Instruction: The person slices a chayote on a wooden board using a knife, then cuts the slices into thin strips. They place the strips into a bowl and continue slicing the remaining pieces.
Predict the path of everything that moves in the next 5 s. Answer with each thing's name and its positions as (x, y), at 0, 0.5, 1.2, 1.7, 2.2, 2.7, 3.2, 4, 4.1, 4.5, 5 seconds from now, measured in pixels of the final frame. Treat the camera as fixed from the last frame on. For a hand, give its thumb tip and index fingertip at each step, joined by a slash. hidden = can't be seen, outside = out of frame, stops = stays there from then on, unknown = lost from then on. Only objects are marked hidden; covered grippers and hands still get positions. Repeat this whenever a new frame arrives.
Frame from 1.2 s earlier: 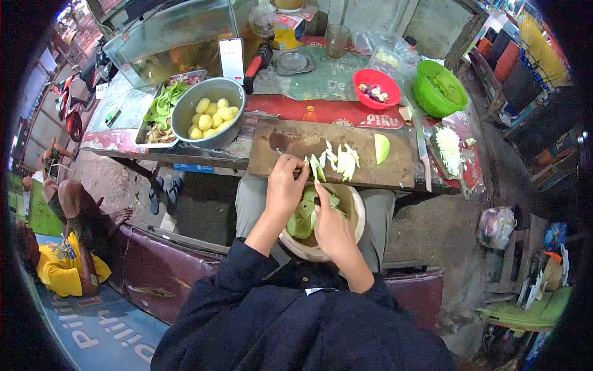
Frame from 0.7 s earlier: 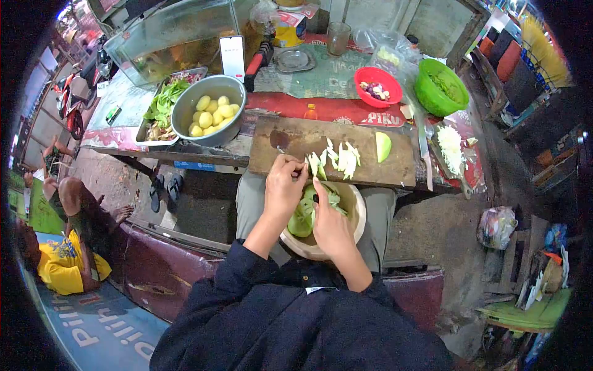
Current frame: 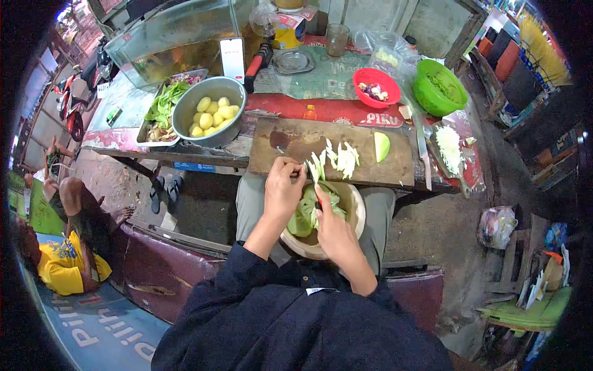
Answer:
red-handled knife: (314, 185) (353, 219) (360, 225) (369, 188) (368, 215) (398, 233) (355, 188) (336, 169) (336, 168) (335, 168) (332, 165)
green chayote wedge: (381, 146) (381, 146) (381, 146) (381, 146) (381, 146) (381, 154) (318, 147) (326, 158) stops
pile of thin chayote strips: (339, 160) (347, 166) (337, 215) (326, 219) stops
left hand: (304, 169)/(299, 169) (361, 156)/(363, 151) (342, 228)/(353, 211) (300, 217)/(301, 202) (304, 172)/(314, 158) (375, 152)/(391, 152) (317, 155)/(308, 142) (322, 150)/(316, 144) (323, 148)/(317, 143) (321, 150)/(316, 147) (322, 152)/(316, 152)
right hand: (319, 212)/(321, 185) (361, 237)/(359, 217) (370, 245)/(368, 225) (378, 212)/(381, 195) (380, 230)/(377, 215) (419, 251)/(413, 236) (356, 214)/(357, 190) (339, 202)/(344, 168) (342, 201)/(343, 172) (339, 199)/(341, 173) (336, 188)/(338, 162)

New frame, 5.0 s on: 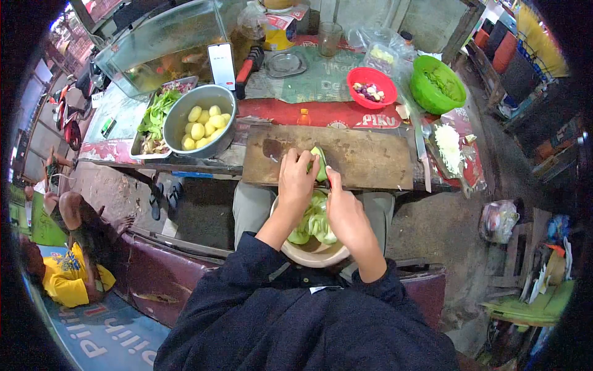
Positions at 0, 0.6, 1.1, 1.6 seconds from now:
red-handled knife: (327, 173) (336, 204) (330, 180) (327, 176)
right hand: (332, 196)/(333, 170) (346, 237)/(346, 211) (338, 209)/(339, 180) (331, 202)/(333, 174)

